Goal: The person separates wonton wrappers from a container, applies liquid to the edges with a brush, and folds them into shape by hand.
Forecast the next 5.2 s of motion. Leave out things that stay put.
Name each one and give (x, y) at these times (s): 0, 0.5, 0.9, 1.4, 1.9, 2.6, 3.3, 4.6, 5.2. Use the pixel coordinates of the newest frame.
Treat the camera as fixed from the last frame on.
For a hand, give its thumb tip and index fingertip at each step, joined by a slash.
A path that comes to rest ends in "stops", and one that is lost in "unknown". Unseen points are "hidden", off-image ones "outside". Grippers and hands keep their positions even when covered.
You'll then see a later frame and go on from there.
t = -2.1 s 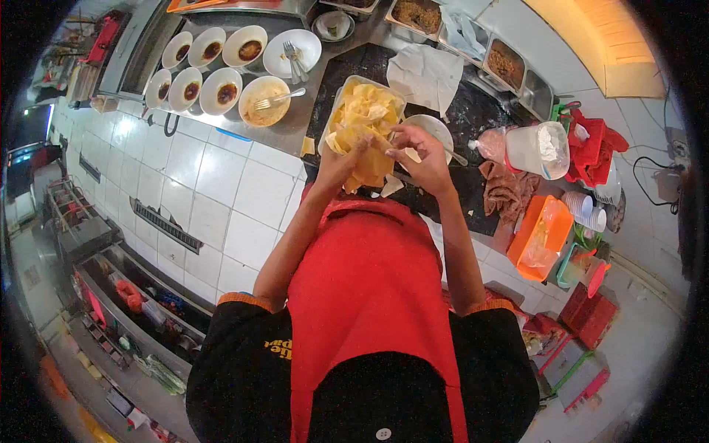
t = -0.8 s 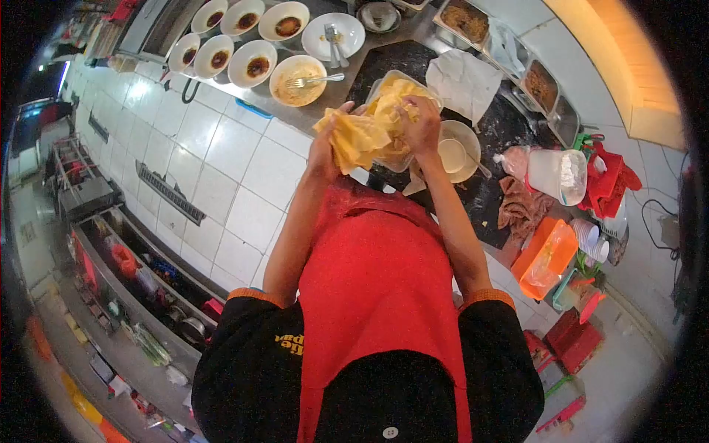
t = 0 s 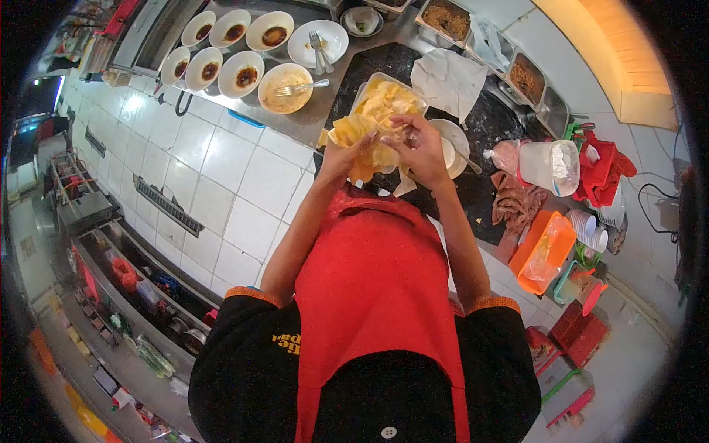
stack of yellow wonton wrappers: (357, 144) (361, 143) (362, 150) (335, 154) (330, 148) (369, 144) (390, 155) (394, 153) (373, 160)
single wonton wrapper: (382, 137) (383, 135) (387, 131) (393, 116) (385, 119) hidden hidden hidden hidden
single wonton wrapper: hidden hidden hidden hidden hidden hidden hidden (415, 151) (397, 151)
left hand: (372, 134)/(370, 126) (381, 137)/(376, 126) (369, 127)/(370, 124) (325, 127)/(340, 121) (310, 123)/(329, 110) (357, 118)/(377, 116) (349, 117)/(396, 113) (405, 136)/(401, 127) (389, 147)/(385, 137)
right hand: (387, 138)/(390, 122) (389, 149)/(386, 125) (394, 133)/(393, 114) (399, 121)/(399, 106) (381, 117)/(385, 107) (388, 139)/(393, 126) (417, 153)/(424, 130) (424, 155)/(427, 137) (403, 149)/(405, 133)

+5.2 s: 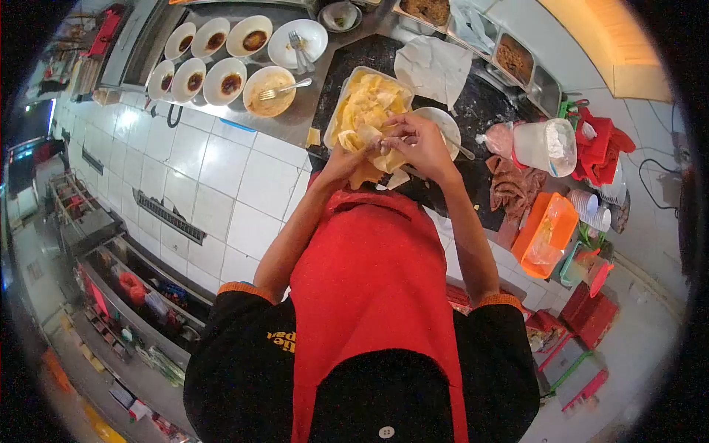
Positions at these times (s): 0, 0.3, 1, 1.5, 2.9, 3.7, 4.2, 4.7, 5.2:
stack of yellow wonton wrappers: (360, 155) (327, 161) (324, 152) (331, 181) (291, 158) (304, 156) (298, 168) (294, 178) (310, 171)
blue plastic spoon: hidden hidden hidden hidden hidden (585, 192) (405, 141) (421, 116) (417, 106)
single wonton wrapper: (382, 144) (378, 118) (347, 119) (352, 129) hidden hidden hidden hidden hidden
left hand: (374, 141)/(371, 130) (341, 146)/(338, 139) (351, 143)/(340, 142) (333, 153)/(336, 157) (261, 147)/(272, 131) (273, 142)/(293, 124) (262, 159)/(280, 142) (269, 166)/(274, 147) (290, 156)/(294, 138)
right hand: (388, 141)/(389, 124) (386, 119)/(388, 109) (355, 123)/(359, 112) (360, 127)/(363, 117) (489, 124)/(505, 112) (586, 183)/(584, 188) (424, 141)/(426, 136) (433, 122)/(436, 120) (429, 115)/(429, 108)

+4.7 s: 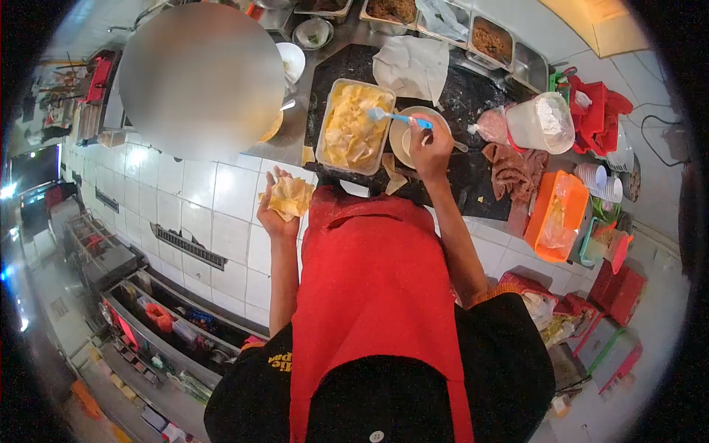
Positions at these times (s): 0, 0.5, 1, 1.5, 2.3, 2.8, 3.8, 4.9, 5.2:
stack of yellow wonton wrappers: (290, 197) (304, 188) (305, 187) (320, 181) (308, 188) (303, 190) (337, 160) (380, 151) (375, 156)
blue plastic spoon: (399, 117) (393, 109) (511, 110) (552, 126) (372, 118) (354, 105) (577, 146) (549, 144) (549, 144)
left hand: (264, 189)/(268, 171) (282, 177)/(285, 159) (282, 175)/(289, 158) (296, 165)/(305, 151) (279, 176)/(288, 162) (276, 181)/(283, 167) (322, 134)/(346, 120) (388, 145)/(384, 134) (373, 132)/(382, 131)
right hand: (411, 122)/(415, 119) (407, 115)/(406, 108) (526, 130)/(530, 127) (559, 127)/(562, 127) (388, 104)/(390, 103) (368, 92)/(370, 91) (579, 146)/(584, 146) (404, 147)/(409, 135) (390, 154)/(393, 147)

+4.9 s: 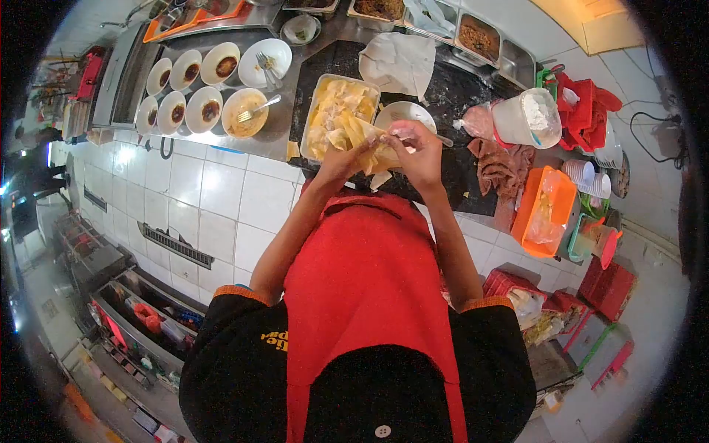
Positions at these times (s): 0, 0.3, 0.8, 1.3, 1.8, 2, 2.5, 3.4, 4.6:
stack of yellow wonton wrappers: (363, 144) (359, 150) (365, 145) (365, 145) (358, 146) (360, 150) (352, 152) (298, 154) (339, 148)
single wonton wrapper: hidden hidden hidden hidden (375, 146) (373, 143) (365, 133) (355, 92) hidden
left hand: (371, 137)/(368, 128) (357, 125)/(366, 125) (347, 117)/(381, 118) (366, 134)/(368, 129) (371, 137)/(363, 126) (370, 140)/(364, 130) (349, 129)/(347, 125) (275, 137)/(291, 125) (348, 134)/(341, 120)
right hand: (387, 139)/(393, 128) (373, 146)/(376, 139) (379, 150)/(381, 142) (414, 143)/(418, 127) (380, 153)/(375, 133) (376, 147)/(369, 125) (371, 129)/(369, 119) (355, 88)/(354, 79) (364, 136)/(355, 121)

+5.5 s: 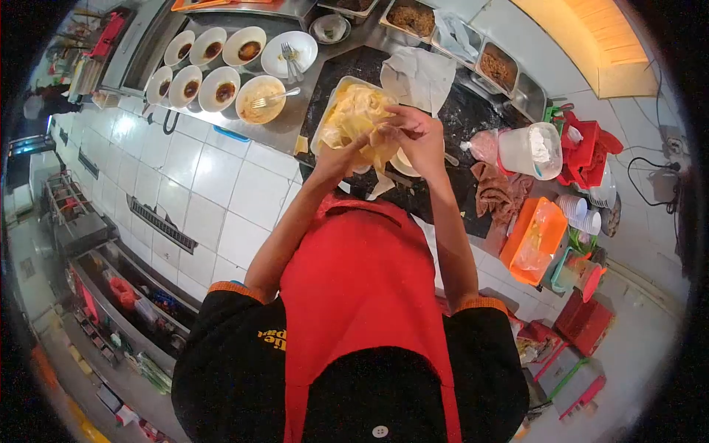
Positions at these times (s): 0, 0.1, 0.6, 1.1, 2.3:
stack of yellow wonton wrappers: (354, 150) (350, 146) (317, 153) (322, 142) (343, 140)
single wonton wrapper: (380, 137) (372, 135) (384, 112) (360, 114) hidden
left hand: (364, 132)/(360, 124) (366, 134)/(362, 125) (329, 136)/(329, 130) (305, 118)/(322, 106) (362, 139)/(357, 135)
right hand: (386, 128)/(385, 110) (386, 125)/(383, 107) (386, 110)/(387, 98) (360, 114)/(362, 101) (361, 146)/(358, 120)

